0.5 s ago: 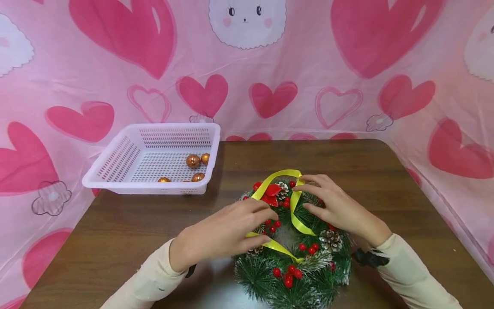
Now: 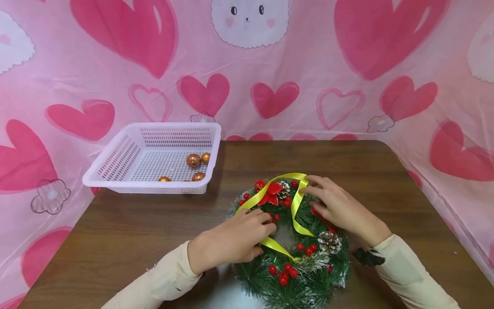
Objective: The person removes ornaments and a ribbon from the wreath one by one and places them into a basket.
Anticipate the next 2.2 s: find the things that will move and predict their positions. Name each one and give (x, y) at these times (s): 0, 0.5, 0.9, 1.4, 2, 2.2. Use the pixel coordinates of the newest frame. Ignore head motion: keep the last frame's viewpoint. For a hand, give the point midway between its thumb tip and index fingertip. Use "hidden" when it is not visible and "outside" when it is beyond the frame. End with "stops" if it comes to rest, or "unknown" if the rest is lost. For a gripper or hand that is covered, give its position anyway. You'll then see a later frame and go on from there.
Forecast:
yellow satin ribbon: (276, 179) (275, 169) (281, 168) (280, 167) (250, 147) (239, 144)
green Christmas wreath: (290, 240) (281, 227) stops
left hand: (266, 248) (255, 214) (245, 195) (239, 173) (212, 158) (202, 156)
right hand: (306, 200) (314, 188) (324, 167) (319, 163) (281, 144) (266, 140)

